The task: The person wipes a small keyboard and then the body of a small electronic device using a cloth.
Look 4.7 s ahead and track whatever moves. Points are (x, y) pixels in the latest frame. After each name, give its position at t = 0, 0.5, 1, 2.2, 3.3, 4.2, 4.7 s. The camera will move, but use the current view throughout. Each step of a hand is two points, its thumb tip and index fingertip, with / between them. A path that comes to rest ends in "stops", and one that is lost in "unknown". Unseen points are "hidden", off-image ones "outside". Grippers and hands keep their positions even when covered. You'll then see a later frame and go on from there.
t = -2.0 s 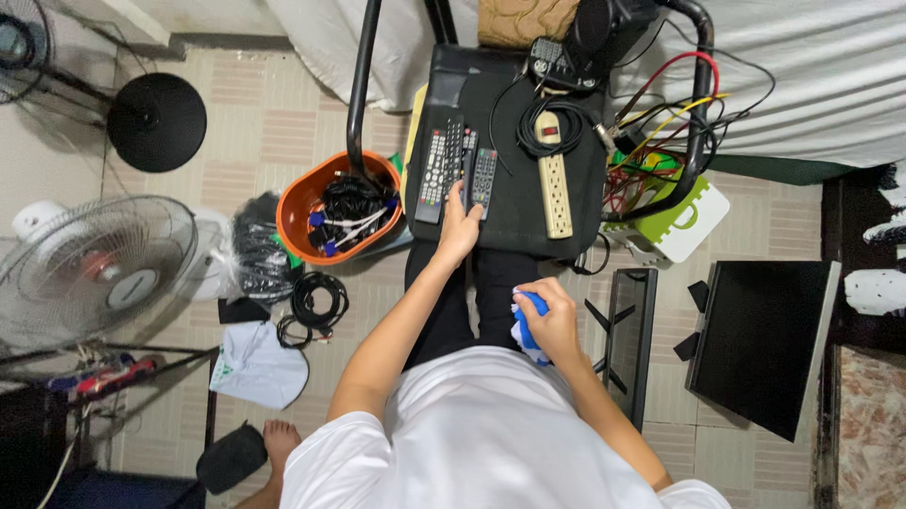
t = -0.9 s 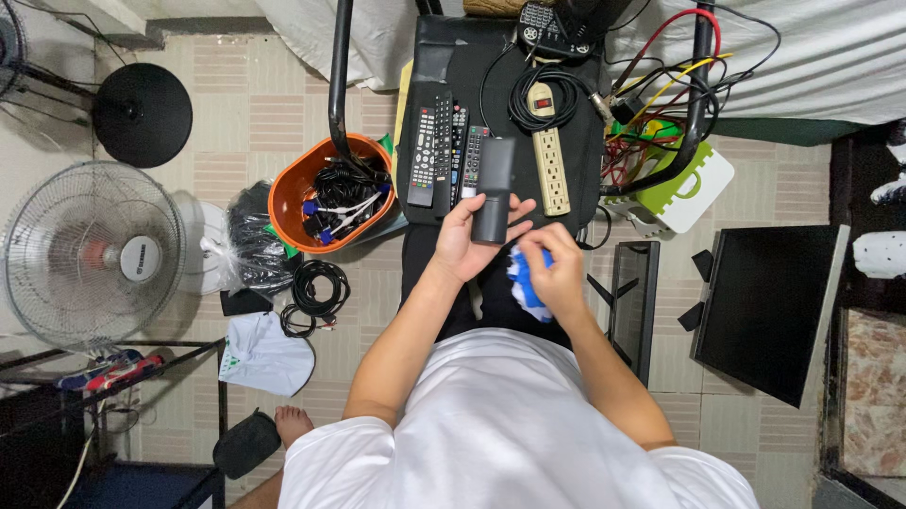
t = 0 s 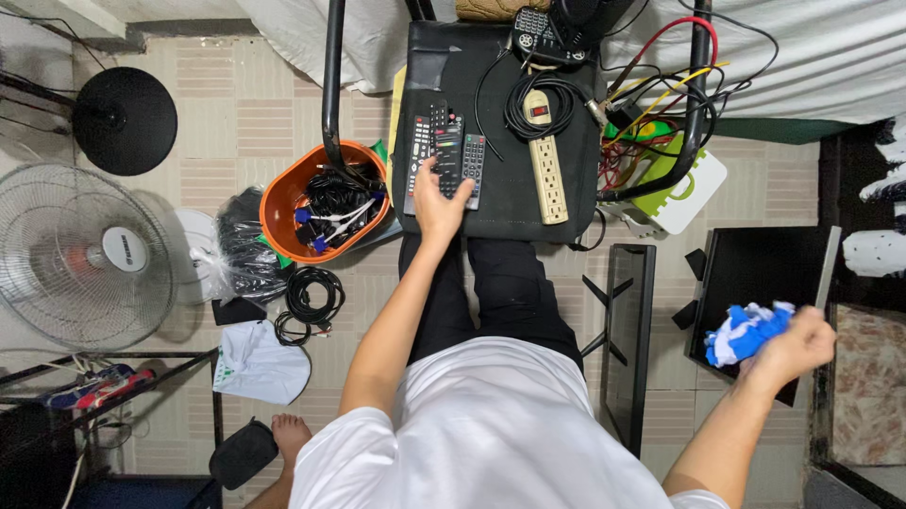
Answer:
blue and white cloth: (746, 332) (555, 248) (469, 59) (457, 153) (576, 343) (580, 298) (527, 281)
black mini keyboard: (548, 38) (548, 38) (521, 21) (463, 79) (504, 325) (494, 302) (491, 305)
long slim black remote: (450, 158) (428, 159) stops
left hand: (470, 185)/(432, 160) (483, 181)/(451, 155) (453, 232)/(443, 219) (444, 251)/(444, 243) (457, 275)/(513, 287) (456, 275)/(481, 266) (452, 273)/(484, 264)
right hand: (796, 305)/(796, 317) (556, 199)/(558, 195) (499, 6)/(473, 3) (471, 94)/(461, 110) (549, 307)/(546, 305) (604, 296)/(602, 263) (523, 281)/(545, 253)

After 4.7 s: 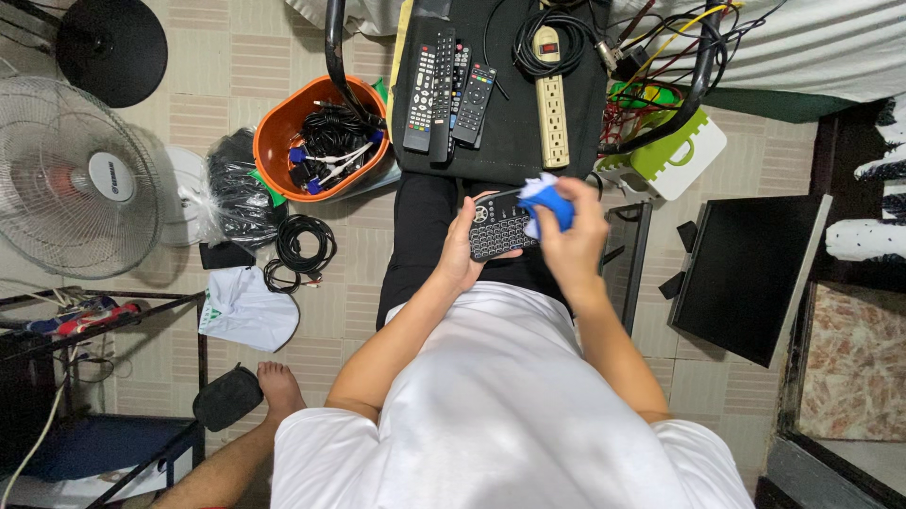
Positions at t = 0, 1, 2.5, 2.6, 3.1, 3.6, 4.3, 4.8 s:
blue and white cloth: (545, 206) (569, 213) (522, 229) (511, 224) (514, 220) (519, 210) (530, 212) (530, 215)
right hand: (541, 207)/(567, 177) (564, 214)/(569, 204) (486, 246)/(487, 237) (490, 239)/(493, 230) (500, 224)/(503, 216) (494, 215)/(497, 206) (517, 211)/(518, 206) (500, 217)/(502, 211)

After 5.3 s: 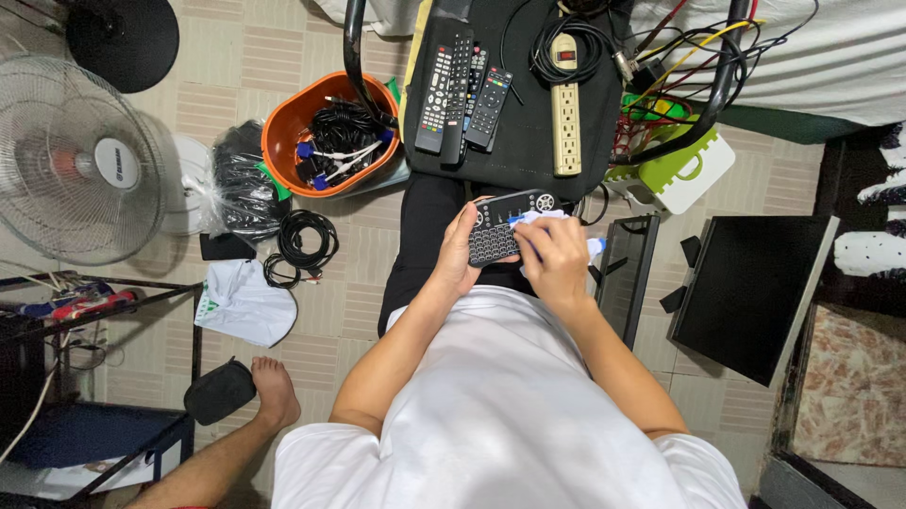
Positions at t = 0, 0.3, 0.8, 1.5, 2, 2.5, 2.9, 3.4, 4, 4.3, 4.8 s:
blue and white cloth: (541, 223) (571, 222) (543, 217) (540, 208) (568, 263) (539, 263) (492, 271) (492, 257) (543, 279) (550, 295) (551, 286)
black mini keyboard: (511, 226) (511, 225) (511, 225) (511, 228) (516, 235) (503, 241) (503, 237) (501, 238) (496, 236) (524, 231) (528, 232)
left hand: (469, 202)/(494, 199) (467, 201)/(493, 199) (471, 202)/(497, 199) (479, 206)/(504, 204) (476, 201)/(489, 210) (473, 195)/(483, 199) (478, 192)/(523, 197) (481, 194)/(522, 199) (461, 188)/(510, 178) (493, 199)/(501, 180) (526, 246)/(496, 181)
right hand: (526, 234)/(526, 228) (567, 208)/(572, 201) (535, 219)/(541, 212) (533, 203)/(536, 200) (564, 226)/(557, 218) (528, 256)/(534, 240) (484, 285)/(483, 272) (486, 267)/(481, 259) (533, 252)/(539, 245) (529, 258)/(536, 261) (531, 259)/(551, 265)

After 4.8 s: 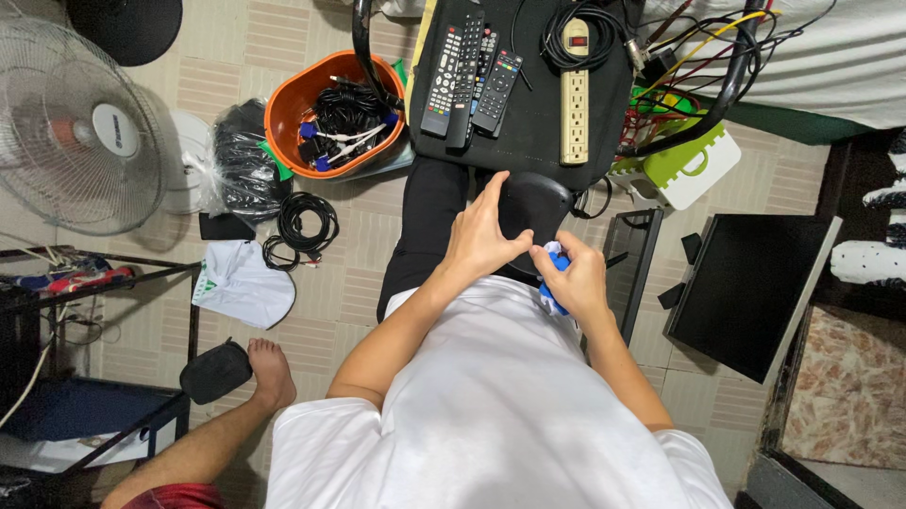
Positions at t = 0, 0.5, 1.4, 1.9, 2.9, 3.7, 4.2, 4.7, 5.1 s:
blue and white cloth: (552, 277) (554, 275) (571, 280) (569, 280) (556, 280) (559, 278) (556, 279) stops
black mini keyboard: (531, 222) (529, 221) (548, 215) (547, 215) (531, 219) (536, 216) (532, 216) (527, 218) (526, 218)
black battery cover: (522, 219) (517, 217) (496, 195) hidden hidden (483, 205) (493, 209) (508, 213) (519, 217)
left hand: (528, 236)/(500, 169) (526, 236)/(495, 171) (476, 187)/(491, 173) (487, 198)/(496, 204) (508, 210)/(507, 221) (466, 188)/(479, 183) (483, 192)/(492, 191) (498, 201)/(497, 189) (498, 197)/(505, 181)
right hand: (533, 249)/(553, 256) (532, 249)/(542, 243) (558, 241)/(551, 227) (556, 242)/(549, 226) (541, 242)/(534, 230) (546, 239)/(539, 226) (540, 240)/(533, 229) (533, 239)/(530, 237) (532, 240)/(531, 242)

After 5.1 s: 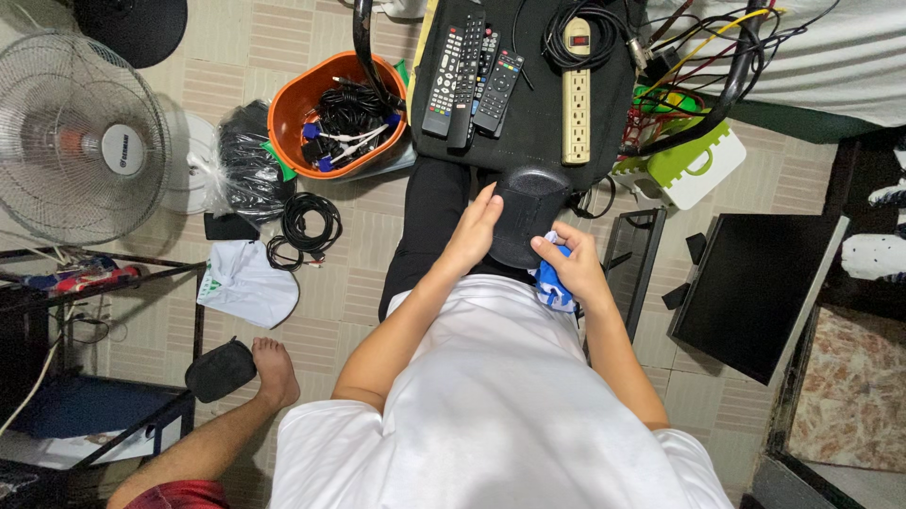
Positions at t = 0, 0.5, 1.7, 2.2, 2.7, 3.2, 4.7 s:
blue and white cloth: (553, 280) (555, 281) (493, 247) (491, 253) (518, 222) (493, 253) (571, 239)
black mini keyboard: (528, 218) (529, 217) (513, 218) (502, 221) (499, 240) (496, 220) (518, 222)
black battery cover: (521, 216) (524, 216) (512, 212) (506, 214) (500, 216) (495, 217) hidden
left hand: (500, 196)/(508, 180) (503, 197)/(519, 191) (478, 183)/(531, 205) (482, 188)/(518, 219) (496, 194)/(536, 212) (458, 173)/(515, 193) (492, 189)/(512, 192)
right hand: (534, 240)/(533, 242) (537, 241)/(531, 234) (488, 263)/(492, 246) (498, 256)/(495, 241) (512, 216)/(514, 204) (490, 266)/(489, 252) (596, 190)/(597, 179)

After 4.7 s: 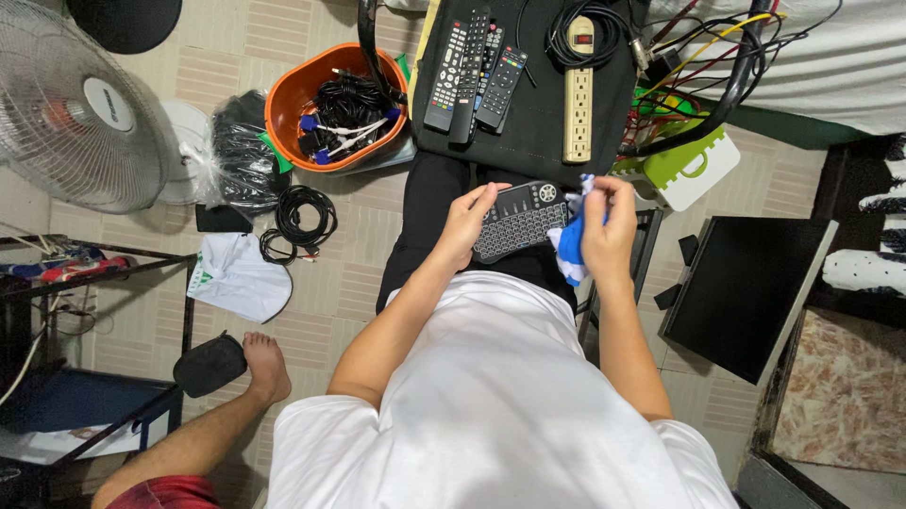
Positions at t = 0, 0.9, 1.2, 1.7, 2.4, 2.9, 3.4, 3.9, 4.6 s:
blue and white cloth: (572, 238) (567, 228) (507, 244) (522, 238) (529, 239) (561, 235) (538, 235) (578, 222) (570, 244)
black mini keyboard: (518, 221) (505, 209) (508, 209) (507, 205) (515, 221) stops
left hand: (494, 187)/(513, 190) (481, 195)/(491, 196) (486, 199)/(497, 200) (486, 191)/(485, 180) (511, 211)/(507, 192) (502, 217)/(509, 194) (506, 220)/(511, 197) (500, 217)/(512, 201) (507, 218)/(500, 188)
right hand: (597, 189)/(598, 178) (569, 203)/(577, 195) (507, 233)/(510, 229) (524, 230)/(526, 221) (523, 230)/(525, 222) (556, 205)/(561, 198) (530, 217)/(534, 209) (570, 194)/(577, 188) (549, 217)/(560, 206)

